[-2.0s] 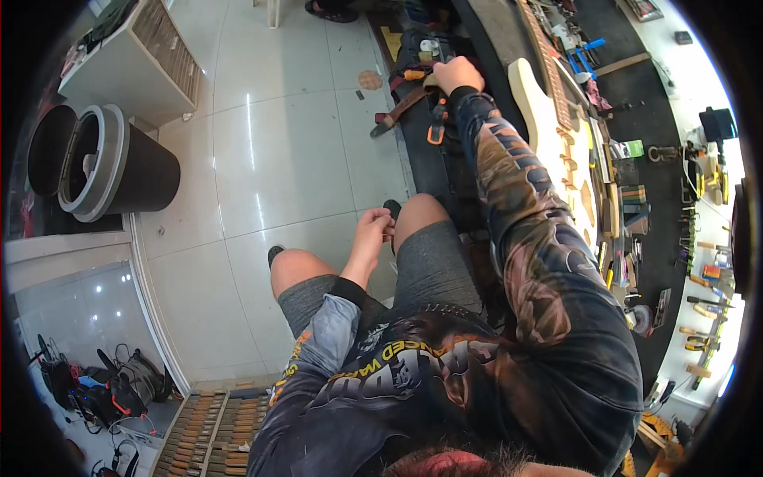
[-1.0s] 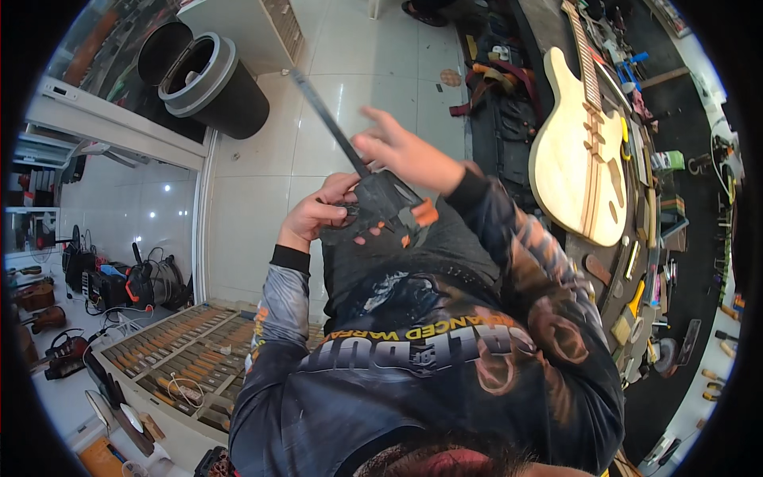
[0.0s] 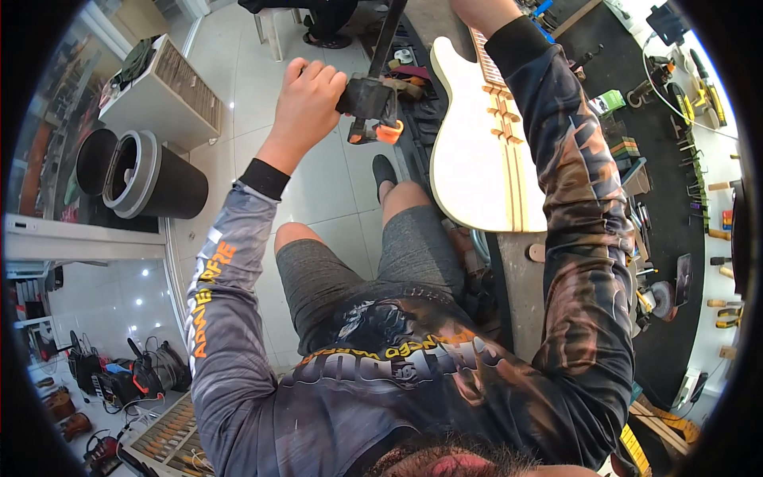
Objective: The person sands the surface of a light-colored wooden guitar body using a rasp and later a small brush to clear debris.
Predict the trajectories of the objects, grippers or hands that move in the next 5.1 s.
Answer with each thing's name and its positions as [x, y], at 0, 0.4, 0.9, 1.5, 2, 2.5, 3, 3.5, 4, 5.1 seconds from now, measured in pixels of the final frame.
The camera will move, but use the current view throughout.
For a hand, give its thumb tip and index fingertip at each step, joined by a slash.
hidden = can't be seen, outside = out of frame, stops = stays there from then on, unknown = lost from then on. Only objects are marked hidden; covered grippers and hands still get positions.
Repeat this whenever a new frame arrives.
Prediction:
black and orange bar clamp: [368, 99] [395, 122] [353, 114] [411, 39] [425, 30] [442, 27] [437, 29] [445, 27] [426, 34] [429, 42]
left hand: [325, 96]/[337, 86] [364, 141]/[377, 92] [323, 139]/[342, 85] [396, 45]/[404, 18] [409, 26]/[416, 11] [426, 35]/[435, 7] [409, 21]/[430, 3] [411, 36]/[430, 6] [401, 43]/[419, 15] [406, 49]/[425, 22]
right hand: outside outside outside outside outside outside outside outside outside [505, 45]/[510, 42]

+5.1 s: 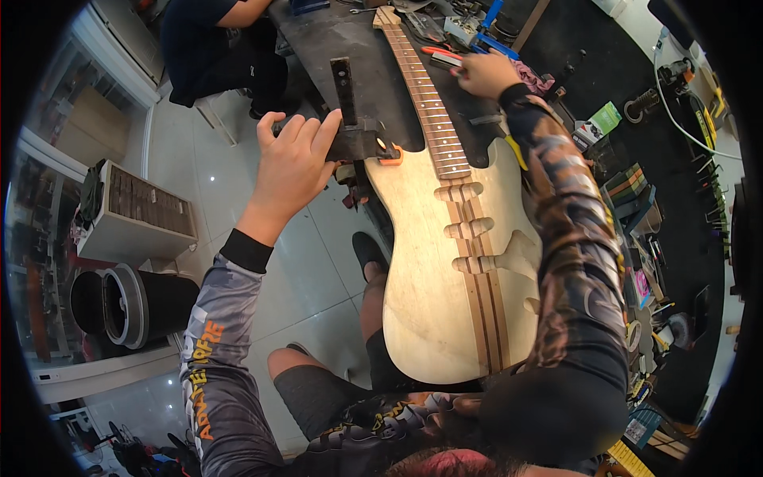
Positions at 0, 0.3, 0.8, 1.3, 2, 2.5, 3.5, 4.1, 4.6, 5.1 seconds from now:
black and orange bar clamp: [354, 140] [360, 138] [357, 137] [353, 138] [341, 150] [354, 148] [370, 152] [360, 170] [358, 177] [360, 180]
left hand: [328, 157]/[338, 114] [329, 150]/[342, 110] [328, 146]/[340, 104] [328, 140]/[345, 100] [326, 135]/[344, 100] [340, 133]/[353, 91] [356, 132]/[354, 87] [302, 141]/[321, 100] [293, 153]/[295, 141] [295, 141]/[303, 123]
right hand: [464, 80]/[468, 72] [505, 91]/[523, 88] [475, 69]/[487, 63] [408, 86]/[432, 67] [343, 11]/[335, 31] outside/[345, 8] outside/[338, 9] outside/[333, 11] outside/[325, 14] outside/[324, 11]

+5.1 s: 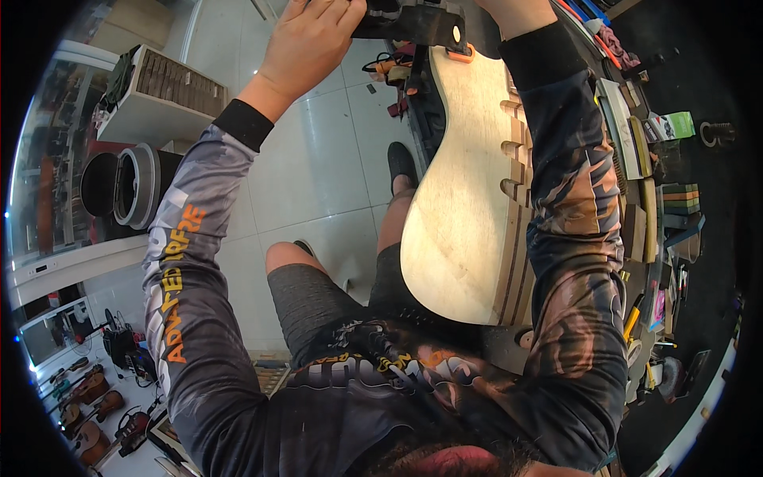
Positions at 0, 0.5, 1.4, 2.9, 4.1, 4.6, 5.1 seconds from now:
metal rasp with red handle: hidden hidden hidden [577, 333] [425, 367] [429, 304] [469, 303]
left hand: [350, 17]/[363, 1] outside outside/[353, 2] [440, 332]/[455, 318] [360, 386]/[399, 386] [380, 349]/[389, 317] [409, 344]/[428, 321]

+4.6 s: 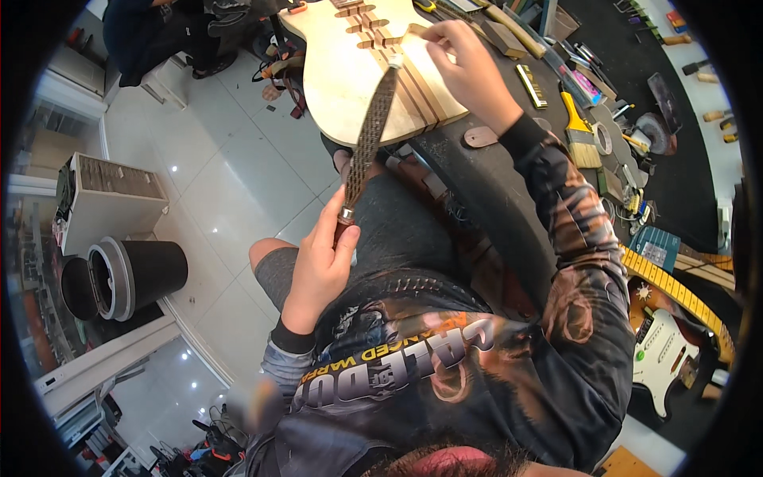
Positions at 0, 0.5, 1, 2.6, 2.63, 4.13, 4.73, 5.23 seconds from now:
metal rasp with red handle: [365, 153] [396, 133] [396, 135] [401, 128] [401, 127] [399, 146] [380, 116] [388, 140]
left hand: [354, 227]/[341, 187] [378, 210]/[374, 168] [381, 215]/[377, 173] [388, 215]/[385, 174] [388, 217]/[385, 177] [381, 223]/[378, 183] [372, 206]/[366, 163] [375, 224]/[369, 181]
right hand: [432, 44]/[429, 37] [410, 44]/[402, 31] [409, 52]/[395, 46] [421, 43]/[408, 36] [421, 47]/[408, 40] [413, 57]/[404, 55] [394, 39]/[386, 34] [395, 58]/[387, 56]

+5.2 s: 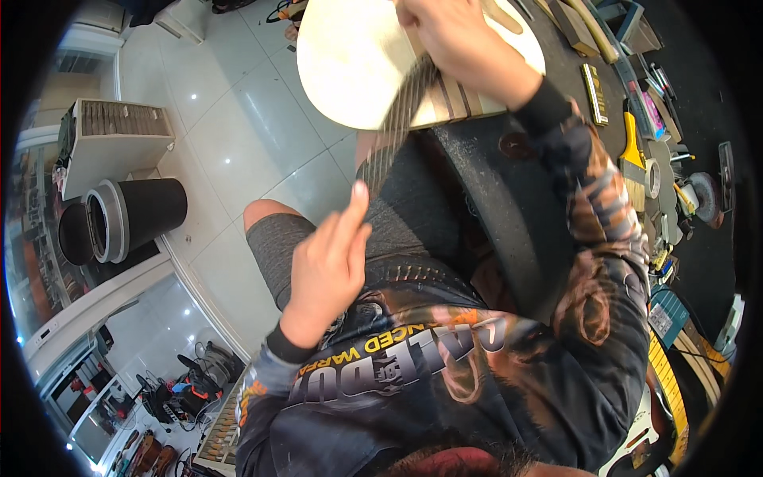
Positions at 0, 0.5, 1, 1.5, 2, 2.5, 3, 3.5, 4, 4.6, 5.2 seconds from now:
metal rasp with red handle: [396, 125] [393, 116] [384, 81] [395, 128] [388, 103] [384, 82] [396, 141] [394, 120] [386, 142] [403, 86] [393, 154]
left hand: [364, 224]/[362, 175] [362, 217]/[361, 167] [361, 194]/[359, 140] [359, 224]/[359, 177] [367, 214]/[368, 165] [360, 194]/[355, 144] [367, 228]/[365, 187] [370, 224]/[370, 182] [371, 227]/[367, 180] [373, 200]/[373, 151] [365, 236]/[363, 192]
right hand: [425, 16]/[414, 11] [431, 8]/outside outside [425, 17]/[413, 13] outside outside [440, 22]/[423, 22] [427, 5]/[419, 4] [413, 13]/[413, 22] outside [414, 29]/[424, 37]

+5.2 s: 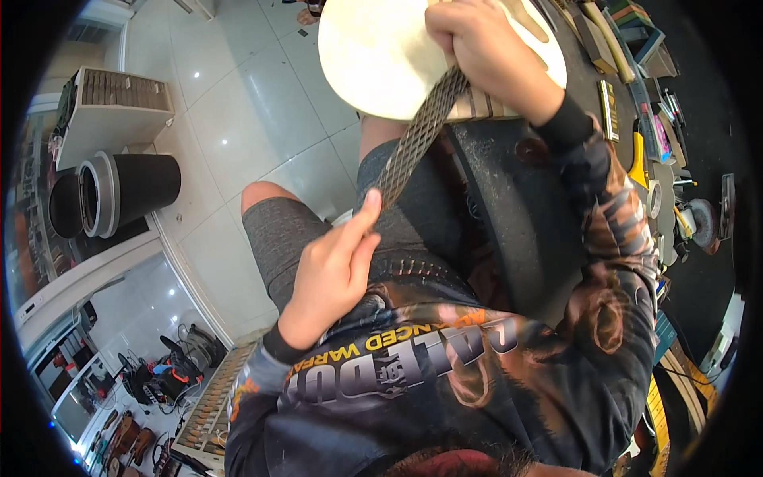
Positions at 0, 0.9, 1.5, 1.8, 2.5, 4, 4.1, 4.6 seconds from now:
metal rasp with red handle: [414, 143] [440, 92] [415, 141] [416, 111] [401, 69] [390, 62] [388, 66] [388, 128]
left hand: [373, 225]/[377, 179] [396, 200]/[402, 147] [374, 219]/[381, 172] [371, 205]/[375, 154] [364, 181]/[368, 134] [353, 164]/[353, 118] [351, 173]/[350, 127] [349, 211]/[349, 165]
right hand: [450, 20]/[459, 30] outside/[488, 2] [455, 15]/[463, 26] outside/[456, 3] outside outside outside [429, 12]/[423, 14]

